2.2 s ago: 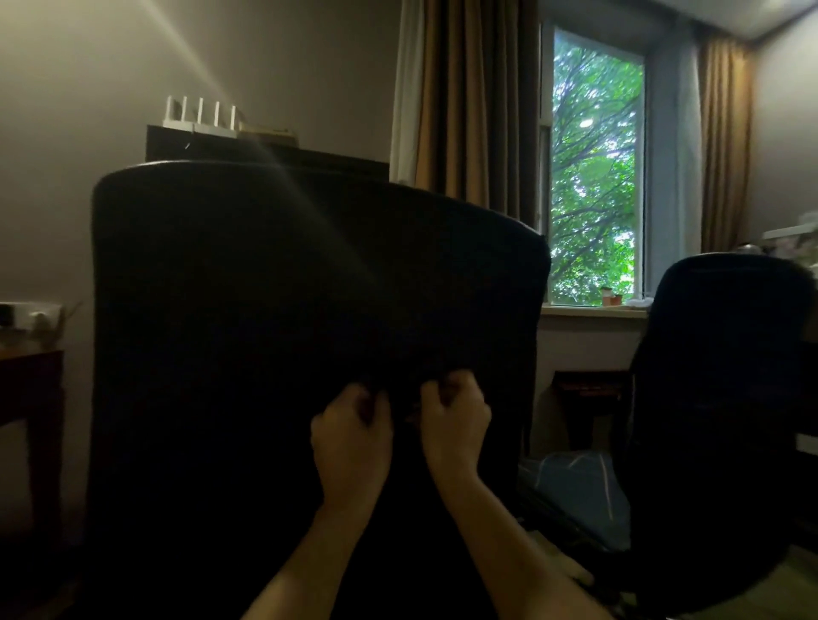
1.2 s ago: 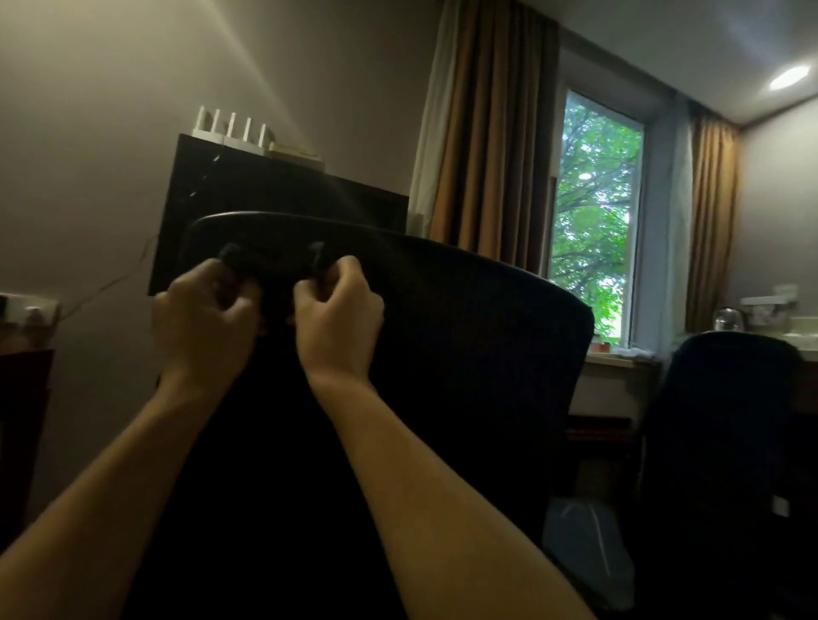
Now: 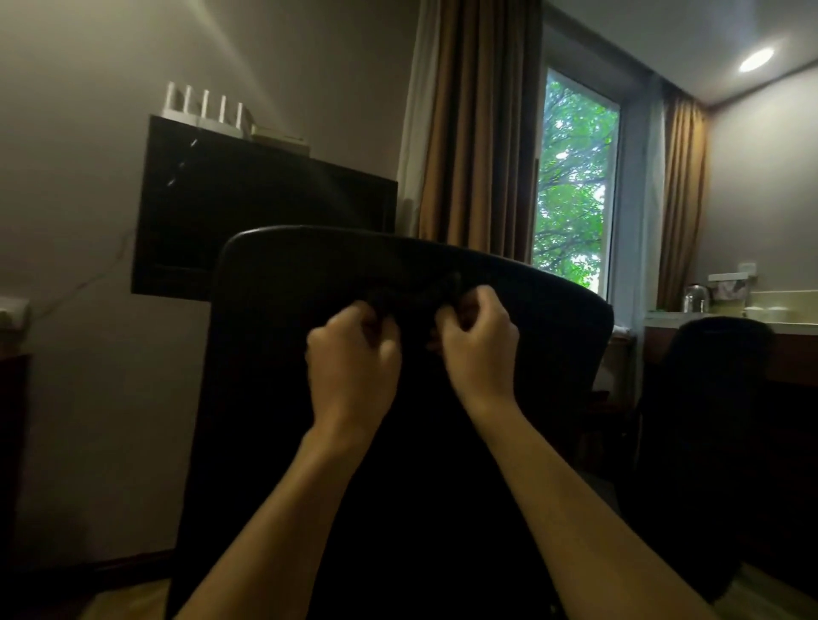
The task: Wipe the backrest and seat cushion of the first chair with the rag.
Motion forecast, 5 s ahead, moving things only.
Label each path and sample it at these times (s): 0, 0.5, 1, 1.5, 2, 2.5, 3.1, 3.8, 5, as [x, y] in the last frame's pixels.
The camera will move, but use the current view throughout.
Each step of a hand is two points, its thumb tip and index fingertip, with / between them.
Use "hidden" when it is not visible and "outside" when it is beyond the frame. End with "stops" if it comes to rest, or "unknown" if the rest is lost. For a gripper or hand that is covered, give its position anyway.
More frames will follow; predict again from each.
dark green rag: [412, 307] [251, 353] [266, 362] [340, 382] [477, 423] [482, 599] [504, 607] outside outside
black swivel chair with pink scribbles: [383, 467] [383, 467] [416, 495] [426, 520] [407, 565] [397, 577] [411, 565] [382, 583] [382, 583]
left hand: [384, 313]/[385, 331] [221, 373]/[218, 366] [240, 376]/[240, 382] [314, 397]/[316, 407] [458, 427]/[463, 430] [459, 600]/outside outside outside outside
right hand: [438, 308]/[449, 314] [279, 340]/[302, 337] [296, 352]/[315, 356] [367, 375]/[379, 373] [473, 425]/[479, 419] [503, 596]/[505, 600] [516, 605]/[517, 601] outside outside

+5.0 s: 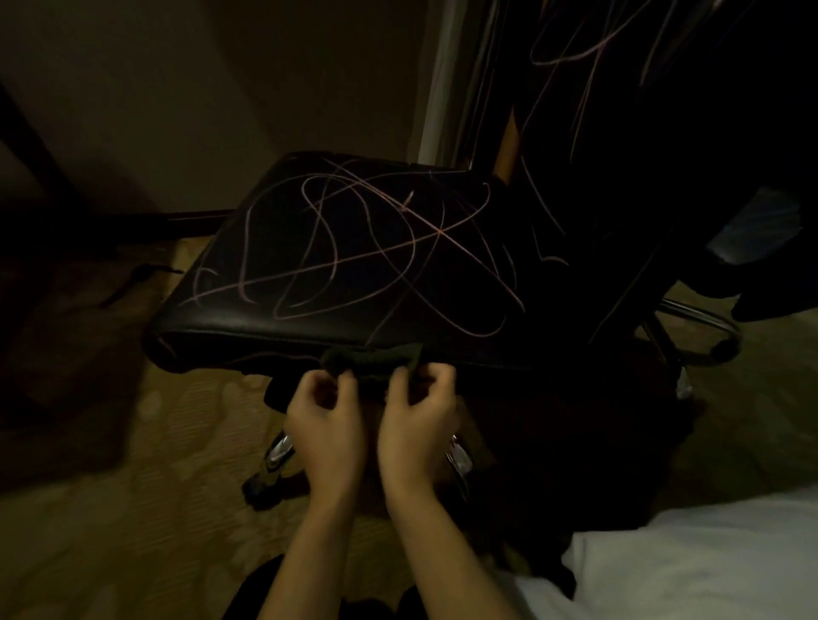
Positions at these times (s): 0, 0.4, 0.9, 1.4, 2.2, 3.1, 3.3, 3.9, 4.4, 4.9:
dark green rag: [372, 363] [504, 365] [329, 362] [365, 356] [241, 399] [385, 463] [444, 453] [462, 420] [444, 412] [389, 399]
black swivel chair with pink scribbles: [447, 249] [447, 249] [447, 249] [447, 249] [380, 259] [394, 239] [408, 246] [405, 243] [405, 241] [384, 245]
left hand: [347, 370]/[356, 379] [485, 367]/[482, 384] [303, 372]/[307, 382] [345, 363]/[345, 371] [219, 410]/[212, 416] [361, 479]/[362, 511] [418, 467]/[422, 492] [429, 419]/[438, 431] [424, 418]/[426, 422] [358, 410]/[361, 417]
right hand: [408, 367]/[418, 366] [538, 367]/[550, 365] [361, 355]/[369, 355] [401, 348]/[408, 355] [279, 389]/[285, 389] [415, 452]/[422, 451] [474, 450]/[481, 452] [486, 423]/[498, 423] [477, 423]/[484, 421] [419, 399]/[428, 396]

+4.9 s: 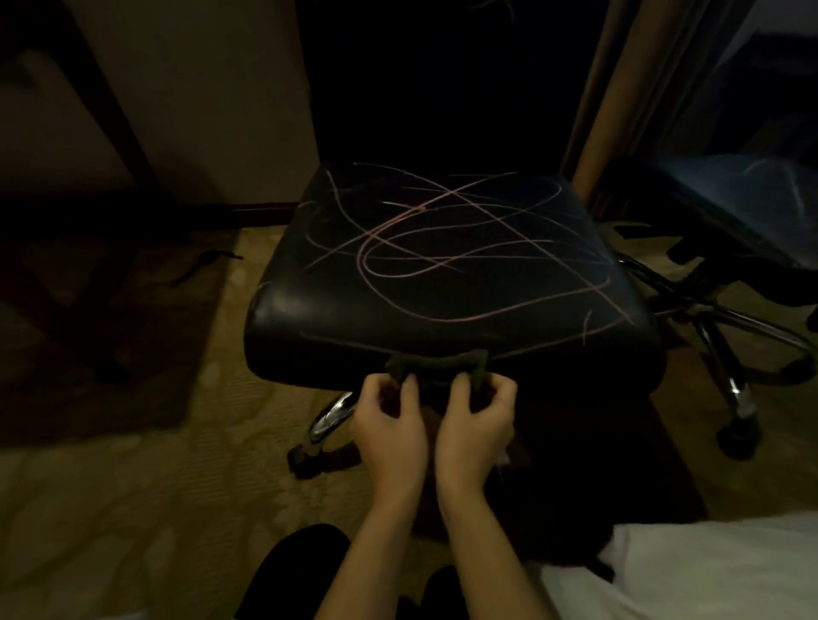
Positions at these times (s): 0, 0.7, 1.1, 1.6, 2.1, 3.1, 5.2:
dark green rag: [437, 371] [464, 367] [624, 313] [484, 338] [312, 355] [454, 437] [284, 275]
black swivel chair with pink scribbles: [441, 224] [438, 223] [438, 223] [438, 223] [438, 223] [422, 243] [411, 232]
left hand: [407, 378]/[411, 384] [439, 370]/[430, 369] [605, 311]/[598, 313] [458, 345]/[452, 346] [289, 364]/[288, 376] [437, 443]/[433, 450] [270, 256]/[271, 257]
right hand: [465, 374]/[474, 371] [494, 371]/[503, 369] [641, 308]/[648, 304] [513, 334]/[519, 334] [343, 344]/[354, 339] [481, 428]/[493, 418] unknown

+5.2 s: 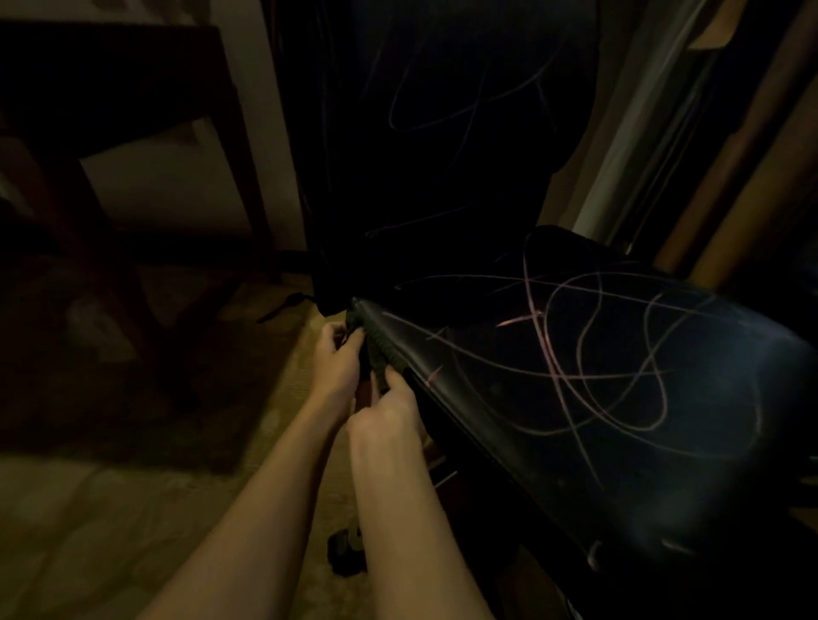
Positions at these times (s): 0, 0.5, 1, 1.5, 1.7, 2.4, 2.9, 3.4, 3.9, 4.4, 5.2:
dark green rag: [371, 352] [376, 352] [400, 416] [383, 413] [434, 430] [420, 419] [691, 506] [658, 486] outside [785, 549] [697, 608]
left hand: [360, 330]/[361, 330] [361, 331]/[366, 331] [378, 390]/[377, 382] [357, 384]/[351, 369] [402, 402]/[391, 392] [391, 388]/[376, 385] [654, 488]/[641, 478] [611, 477]/[604, 470] outside [753, 527]/[741, 523] [683, 615]/[662, 606]

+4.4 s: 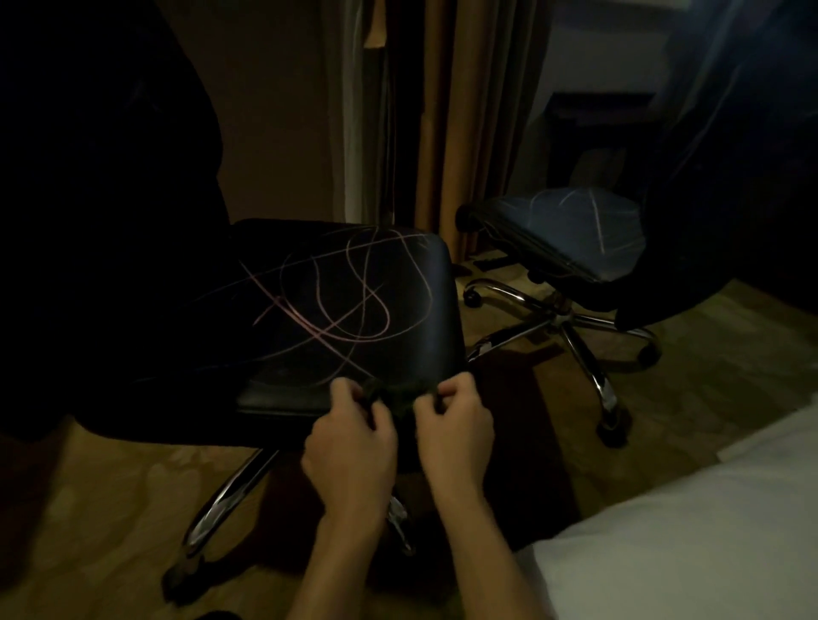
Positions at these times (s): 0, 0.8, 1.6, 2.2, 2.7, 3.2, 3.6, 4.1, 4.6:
dark green rag: [401, 399] [345, 460] [264, 511] [132, 249] outside outside outside outside outside
black swivel chair with pink scribbles: [268, 320] [258, 298] [277, 302] stops
left hand: [378, 394]/[366, 395] [330, 468]/[311, 469] [250, 535]/[235, 546] [57, 224]/[57, 227] outside outside outside outside outside
right hand: [427, 392]/[436, 385] [363, 459]/[369, 454] [287, 487]/[285, 477] [208, 233]/[201, 223] outside outside outside outside outside

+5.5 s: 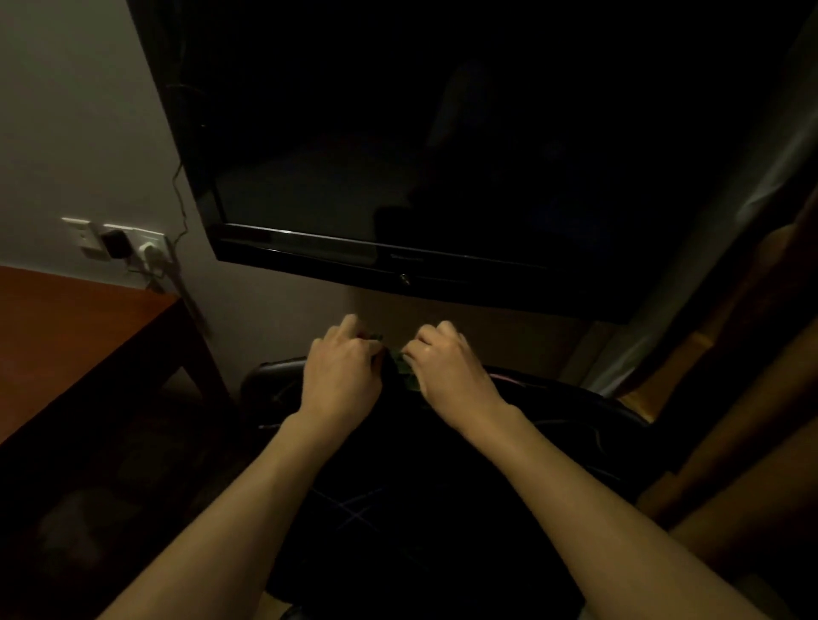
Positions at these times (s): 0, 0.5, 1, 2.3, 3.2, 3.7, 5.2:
dark green rag: [394, 363] [385, 365] [383, 362] [690, 475] [365, 360] [268, 375] outside
left hand: [380, 352]/[383, 354] [363, 365]/[364, 370] [370, 351]/[369, 353] [671, 449]/[673, 432] [342, 361]/[351, 354] [253, 381]/[258, 359] outside/[296, 603]
right hand: [415, 359]/[408, 356] [393, 373]/[399, 364] [402, 356]/[401, 350] [692, 481]/[664, 474] [376, 350]/[379, 346] [296, 378]/[293, 372] outside/[318, 608]

